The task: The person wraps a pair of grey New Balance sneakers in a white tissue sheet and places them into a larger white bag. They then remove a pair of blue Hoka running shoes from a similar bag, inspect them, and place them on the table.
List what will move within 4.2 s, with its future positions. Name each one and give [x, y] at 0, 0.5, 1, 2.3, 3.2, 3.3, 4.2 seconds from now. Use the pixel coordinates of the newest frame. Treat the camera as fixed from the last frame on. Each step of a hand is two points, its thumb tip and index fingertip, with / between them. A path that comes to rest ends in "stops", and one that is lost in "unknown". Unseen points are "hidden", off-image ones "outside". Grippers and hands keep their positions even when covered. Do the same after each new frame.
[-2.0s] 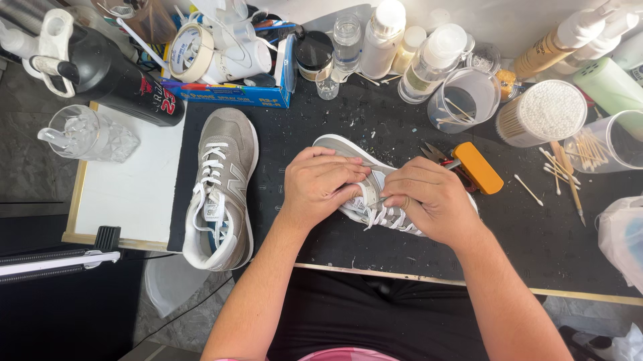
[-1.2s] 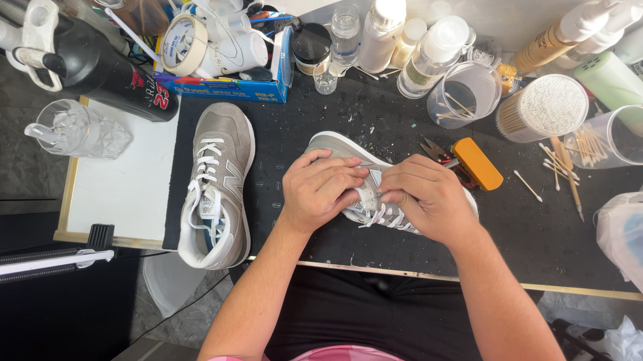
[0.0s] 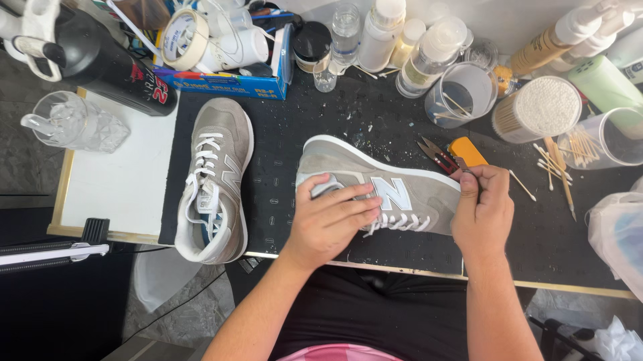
grey New Balance sneaker: [214, 182] [214, 182] [214, 182] [190, 213] [370, 209] [366, 214] [366, 214]
grey New Balance sneaker: [384, 194] [384, 192] [375, 212] [350, 197] [421, 234] stops
slim grey utility knife: [463, 165] [463, 168] [421, 162] [512, 237] stops
left hand: [368, 213]/[374, 216] [361, 230]/[369, 210] [359, 237]/[342, 199] [199, 246]/[177, 200] [305, 209]/[297, 183] [308, 204]/[299, 179] [331, 197]/[331, 176]
right hand: [467, 175]/[475, 176] [464, 176]/[472, 177] [427, 166]/[433, 163] [409, 151]/[413, 124] [549, 193]/[553, 182] outside outside

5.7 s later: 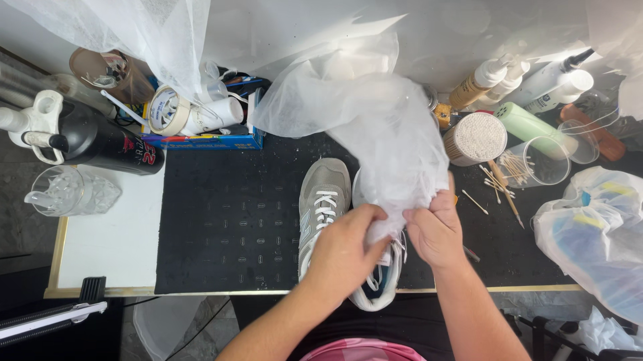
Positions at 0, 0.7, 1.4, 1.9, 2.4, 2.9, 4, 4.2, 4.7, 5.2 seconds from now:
translucent white drawstring bag: [377, 130] [419, 148] [451, 154] [443, 155] [437, 140] [441, 143] [435, 155] [426, 161] [439, 157] [449, 147]
left hand: [398, 239]/[384, 213] [338, 189]/[330, 185] [310, 157]/[309, 151] [323, 160]/[316, 144] [314, 145]/[310, 139] [319, 150]/[314, 147] [297, 184]/[299, 179] [297, 185]/[298, 185] [294, 180]/[297, 179] [330, 145]/[327, 142]
right hand: [413, 211]/[426, 158] [397, 225]/[437, 208] [471, 181]/[467, 168] [452, 180]/[452, 171] [405, 177]/[415, 183] [413, 174]/[421, 181] [406, 198]/[409, 199] [408, 197]/[412, 203] [421, 191]/[430, 177] [430, 182]/[433, 177]

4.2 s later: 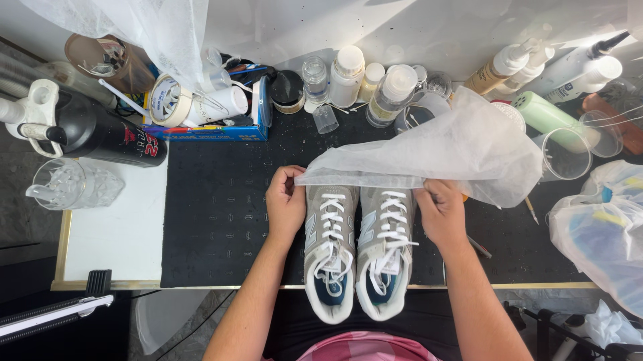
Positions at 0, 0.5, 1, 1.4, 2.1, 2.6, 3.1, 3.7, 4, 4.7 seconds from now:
translucent white drawstring bag: [437, 152] [451, 148] [462, 138] [497, 145] [520, 211] [576, 215] outside hidden hidden hidden
left hand: [303, 177]/[303, 177] [299, 172]/[302, 171] [337, 135]/[334, 132] [408, 165]/[409, 148] [521, 240]/[561, 209] [559, 220]/[578, 202] [497, 207]/[512, 180] [439, 220]/[452, 194] [446, 230]/[458, 204] [449, 233]/[457, 205]
right hand: [417, 190]/[421, 197] [431, 184]/[441, 169] [440, 175]/[444, 169] [450, 175]/[453, 179] [499, 227]/[535, 197] [546, 247]/[603, 226] outside outside outside outside

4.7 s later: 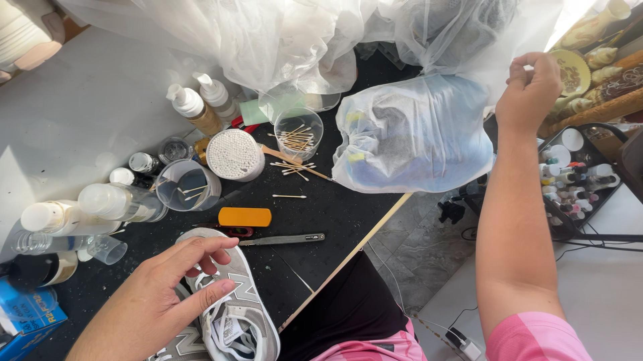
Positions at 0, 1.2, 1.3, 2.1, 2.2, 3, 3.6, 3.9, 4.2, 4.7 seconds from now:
white tissue-like fabric bag: [517, 45] [476, 65] [439, 66] [143, 253] [144, 254] [158, 219] [140, 201] [150, 192] [163, 199] [166, 193]
left hand: [233, 286]/[236, 248] [255, 220]/[259, 194] [267, 202]/[268, 174] [75, 299]/[89, 284] [61, 303]/[78, 280] [90, 321]/[96, 313] [197, 262]/[189, 244] [156, 257]/[150, 253] [187, 264]/[171, 256] [137, 252]/[131, 243]
right hand: [518, 68]/[517, 67] [416, 68]/[408, 75] [382, 109]/[373, 117] [223, 189]/[225, 134] [227, 189]/[218, 163] [233, 236]/[221, 242] [197, 244]/[189, 227] [201, 221]/[201, 207] [202, 201]/[208, 197] [211, 204]/[211, 196]

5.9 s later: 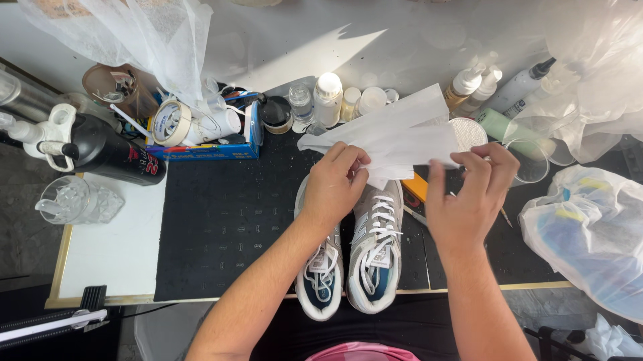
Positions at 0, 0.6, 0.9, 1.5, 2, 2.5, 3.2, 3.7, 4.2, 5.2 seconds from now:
white tissue-like fabric bag: [392, 135] [387, 131] [391, 136] [395, 120] [380, 122] [379, 130] [383, 133] [385, 145] [376, 149] [359, 176]
left hand: [365, 173]/[366, 162] [376, 176]/[365, 160] [332, 135]/[327, 138] [349, 156]/[351, 153] [314, 159]/[303, 148] [308, 172]/[310, 157] [309, 169]/[290, 152] [301, 180]/[294, 173] [295, 186]/[289, 182] [279, 228]/[274, 223]
right hand: [443, 162]/[456, 162] [394, 177]/[418, 134] [389, 175]/[439, 112] [393, 168]/[418, 128] [410, 176]/[407, 164] [409, 176]/[435, 173] [416, 170]/[421, 168] [408, 184]/[411, 184] [405, 185]/[411, 183] [412, 218]/[410, 210]

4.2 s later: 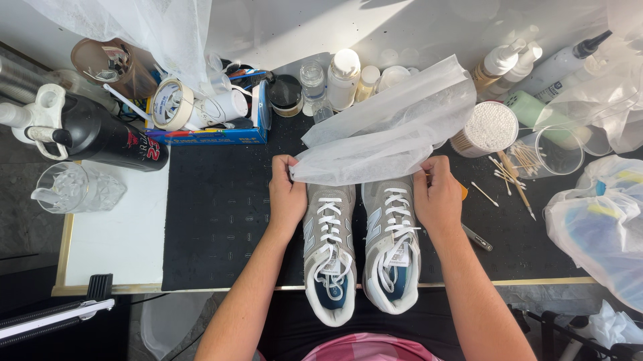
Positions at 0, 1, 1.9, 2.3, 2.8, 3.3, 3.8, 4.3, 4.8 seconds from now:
white tissue-like fabric bag: [390, 130] [370, 160] [371, 173] [378, 171] [382, 179] [384, 177] [381, 169] [379, 175] [383, 180]
left hand: [302, 169]/[295, 164] [284, 214]/[279, 208] [302, 246]/[295, 247] [353, 246]/[342, 239] [371, 264]/[371, 252] [316, 232]/[314, 233] [292, 229]/[286, 218] [294, 229]/[293, 220] [297, 244]/[293, 242]
right hand: [420, 170]/[427, 168] [426, 206]/[425, 197] [427, 223]/[429, 220] [425, 221]/[443, 212] [386, 231]/[404, 216] [433, 219]/[435, 218] [417, 228]/[417, 215] [418, 232]/[419, 226] [417, 248]/[418, 249]

